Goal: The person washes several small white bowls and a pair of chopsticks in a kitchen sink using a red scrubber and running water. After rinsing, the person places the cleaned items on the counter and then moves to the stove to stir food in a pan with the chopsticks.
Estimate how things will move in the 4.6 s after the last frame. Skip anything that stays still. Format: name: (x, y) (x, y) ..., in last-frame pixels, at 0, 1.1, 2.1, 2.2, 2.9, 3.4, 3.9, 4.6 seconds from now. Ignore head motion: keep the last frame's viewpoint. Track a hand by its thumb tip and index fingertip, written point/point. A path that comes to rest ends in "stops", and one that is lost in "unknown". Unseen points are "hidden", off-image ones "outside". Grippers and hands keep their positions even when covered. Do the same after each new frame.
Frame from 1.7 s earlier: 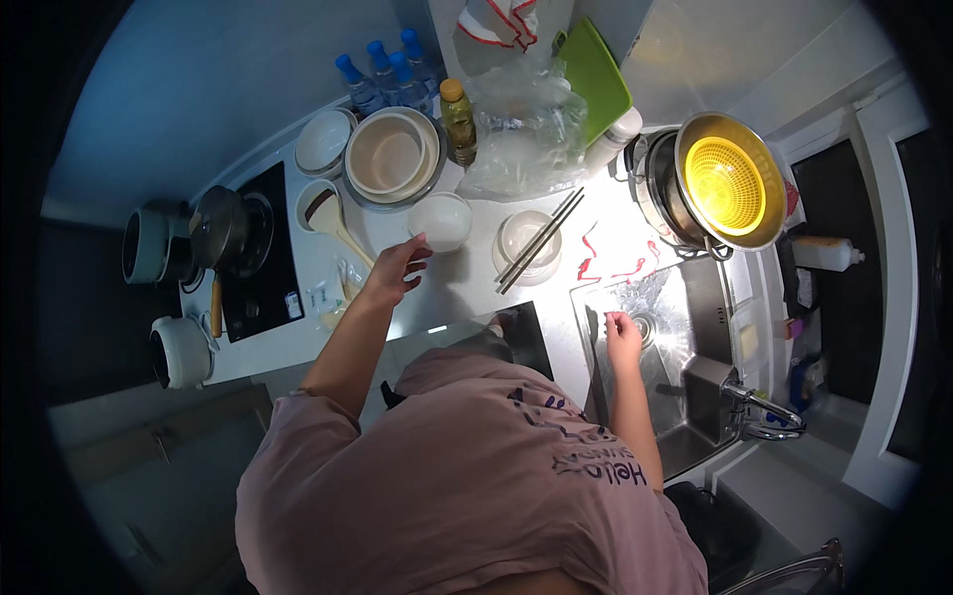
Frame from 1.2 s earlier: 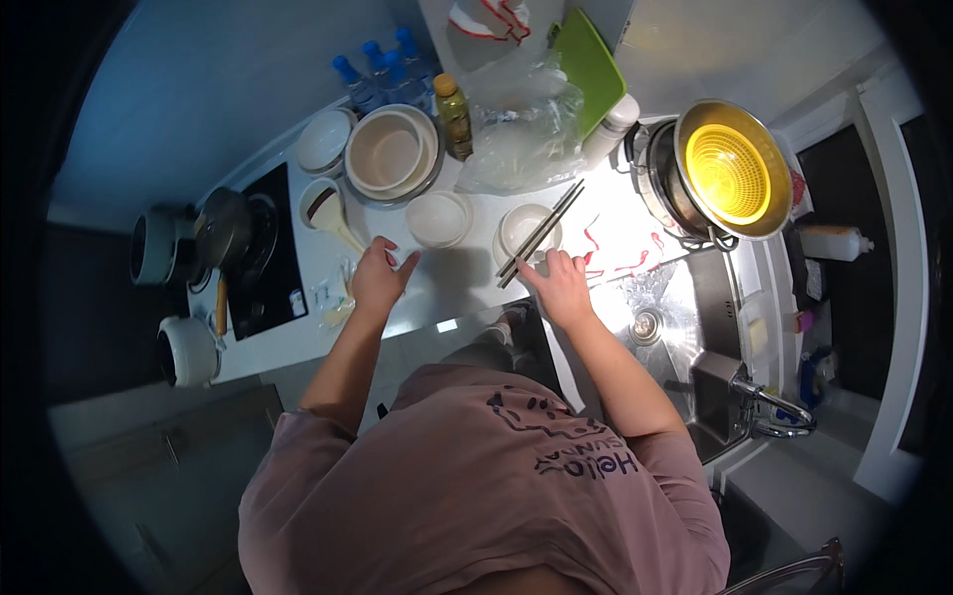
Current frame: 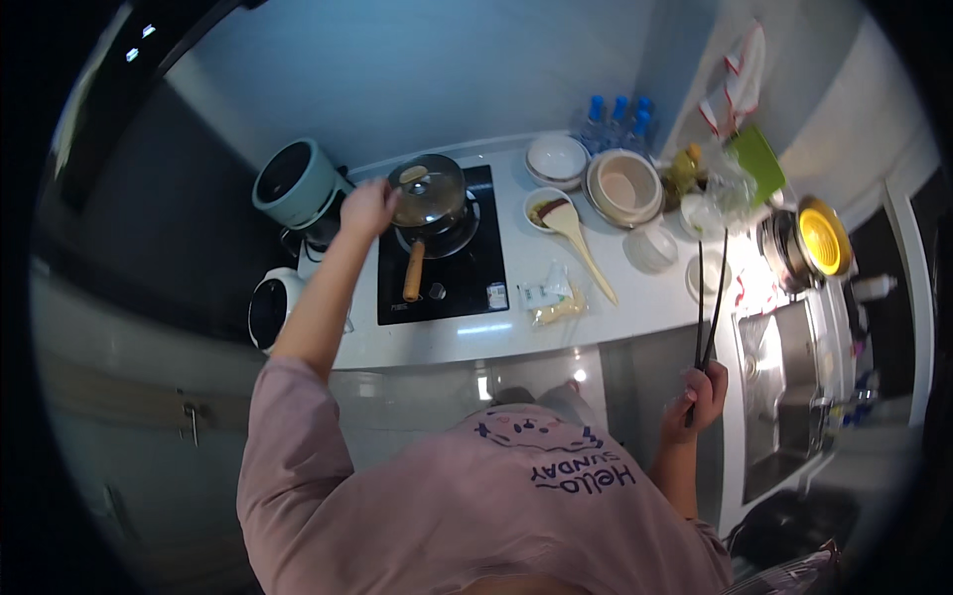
pair of dark chopsticks: (707, 324) (604, 258) (503, 198) (524, 201) (502, 194) (411, 185) (461, 174) (445, 183)
glass pan lid: (424, 187) (357, 136) (369, 302) stops
left hand: (402, 194)/(387, 195) (337, 142)/(345, 151) (359, 313)/(370, 312) (362, 312)/(373, 313) (359, 310)/(370, 309) (365, 315)/(375, 309) (365, 319)/(377, 315) (366, 325)/(375, 319)
right hand: (694, 387)/(690, 373) (630, 295)/(618, 286) (536, 199)/(535, 200) (566, 205)/(564, 205) (500, 184)/(505, 187) (407, 166)/(414, 169) (447, 149)/(458, 155) (437, 163)/(444, 168)

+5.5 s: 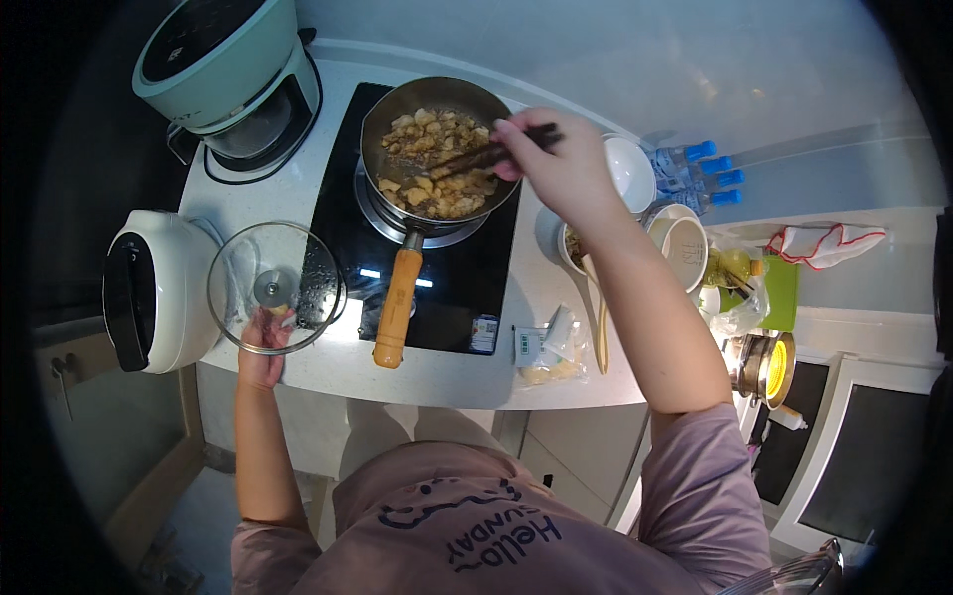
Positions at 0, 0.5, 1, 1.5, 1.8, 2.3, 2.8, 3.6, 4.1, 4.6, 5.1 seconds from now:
pair of dark chopsticks: (488, 153) (461, 134) (442, 148) (457, 131) (435, 155) (530, 171) (471, 162) (504, 124) (504, 123) (491, 127) (487, 189)
browned food pieces: (438, 164) (425, 159) (417, 161) (415, 161) (414, 157) (439, 156) (429, 154) (433, 157) stops
right hand: (499, 124)/(496, 136) (466, 136)/(469, 136) (459, 119)/(462, 137) (453, 123)/(461, 130) (431, 144)/(435, 148) (532, 145)/(537, 161) (479, 127)/(478, 143) (516, 97)/(513, 115) (517, 95)/(515, 114) (496, 102)/(503, 122) (484, 213)/(495, 200)

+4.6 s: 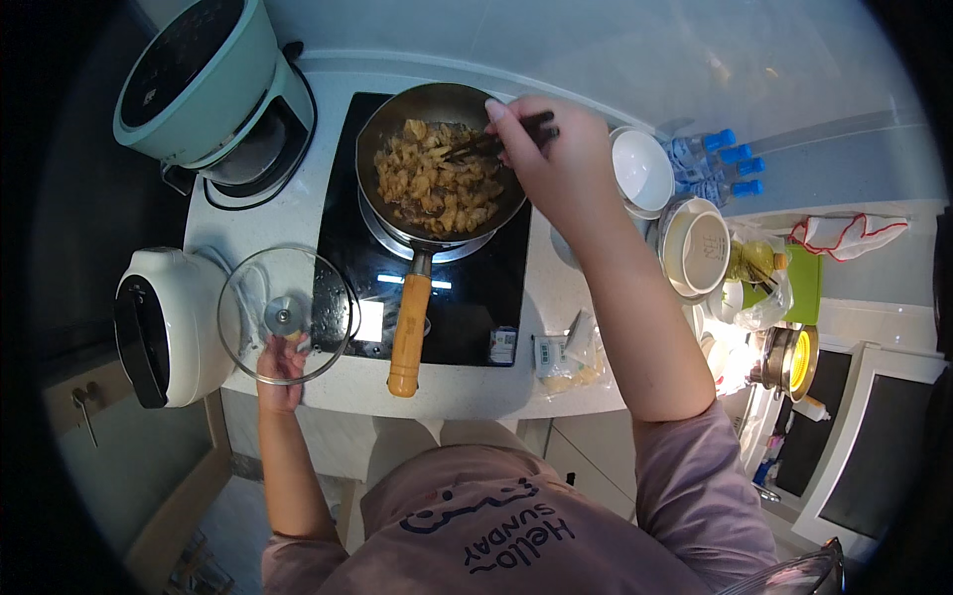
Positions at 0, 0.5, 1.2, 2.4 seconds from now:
pair of dark chopsticks: (494, 140) (493, 213) (509, 257) (595, 227)
browned food pieces: (438, 177) (437, 175) (442, 176) (458, 190)
right hand: (497, 112)/(508, 132) (492, 239)/(502, 225) (517, 285)/(524, 272) (602, 216)/(599, 215)

